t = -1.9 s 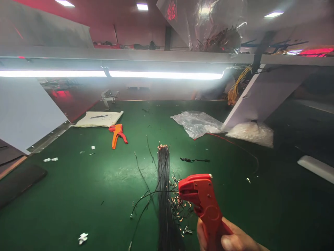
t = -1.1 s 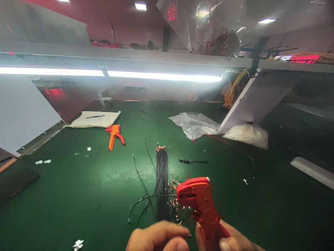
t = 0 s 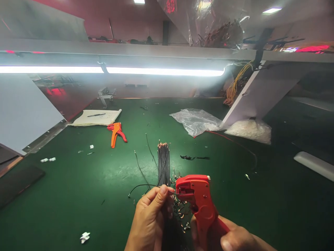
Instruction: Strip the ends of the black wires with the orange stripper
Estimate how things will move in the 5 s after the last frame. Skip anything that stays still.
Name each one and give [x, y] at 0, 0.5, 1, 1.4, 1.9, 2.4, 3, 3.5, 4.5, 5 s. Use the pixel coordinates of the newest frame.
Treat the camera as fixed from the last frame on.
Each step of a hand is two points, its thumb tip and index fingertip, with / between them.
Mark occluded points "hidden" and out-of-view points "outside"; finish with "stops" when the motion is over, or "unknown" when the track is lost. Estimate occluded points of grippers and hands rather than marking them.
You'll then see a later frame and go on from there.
orange and red wire stripper: [202, 204] [203, 206] [203, 208] [203, 211] [203, 211] [203, 212] [202, 212] [204, 215] stops
thin black wire: [149, 185] [145, 188] [133, 192] [135, 187] [135, 189] [133, 190] [148, 188] [154, 194] [142, 190] [147, 190]
left hand: [169, 185]/[172, 193] [169, 184]/[172, 193] [170, 187]/[168, 199] [169, 187]/[168, 205] [170, 191]/[169, 210] [170, 196]/[169, 210] [169, 194]/[167, 212] [174, 192]/[167, 214] [175, 192]/[167, 208] [167, 186]/[171, 196]
right hand: outside/[198, 247] outside/[195, 244] outside/[195, 248] outside/[189, 239] outside/[192, 241] outside outside outside/[190, 244] outside/[192, 245] outside

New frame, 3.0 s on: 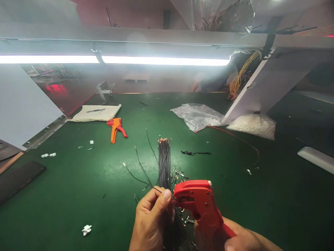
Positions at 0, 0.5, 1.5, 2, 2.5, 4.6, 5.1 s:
thin black wire: [148, 183] [154, 189] [141, 185] [146, 185] [147, 192] [139, 199] [138, 200]
left hand: [169, 189]/[167, 207] [174, 187]/[168, 209] [175, 187]/[167, 203] [166, 181]/[171, 191] [168, 186]/[176, 190] [174, 199]/[175, 202] [175, 198]/[174, 203]
right hand: outside/[200, 247] outside/[190, 238] outside/[192, 238] outside/[202, 250] [223, 237]/[206, 242] unknown

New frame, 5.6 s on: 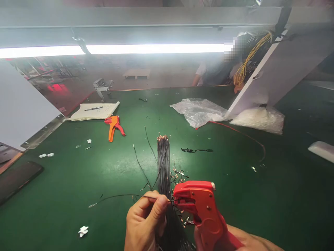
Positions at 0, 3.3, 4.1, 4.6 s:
orange and red wire stripper: [207, 211] [204, 179] stops
thin black wire: [133, 195] hidden hidden [188, 218]
right hand: outside/[181, 234] [207, 216]/[208, 223] [206, 212]/[207, 219] [200, 202]/[188, 195]

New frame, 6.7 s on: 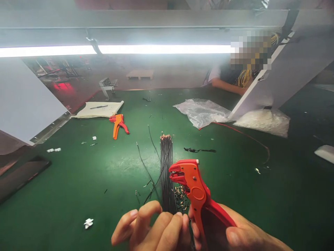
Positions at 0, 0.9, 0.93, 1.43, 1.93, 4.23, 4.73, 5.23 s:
orange and red wire stripper: [196, 190] [193, 201] [192, 201] [193, 201] [195, 201] hidden hidden [212, 209]
thin black wire: hidden hidden hidden hidden hidden [142, 206] [150, 198] [153, 199]
right hand: [243, 248]/[198, 235] outside outside [218, 240]/outside [210, 229]/outside unknown

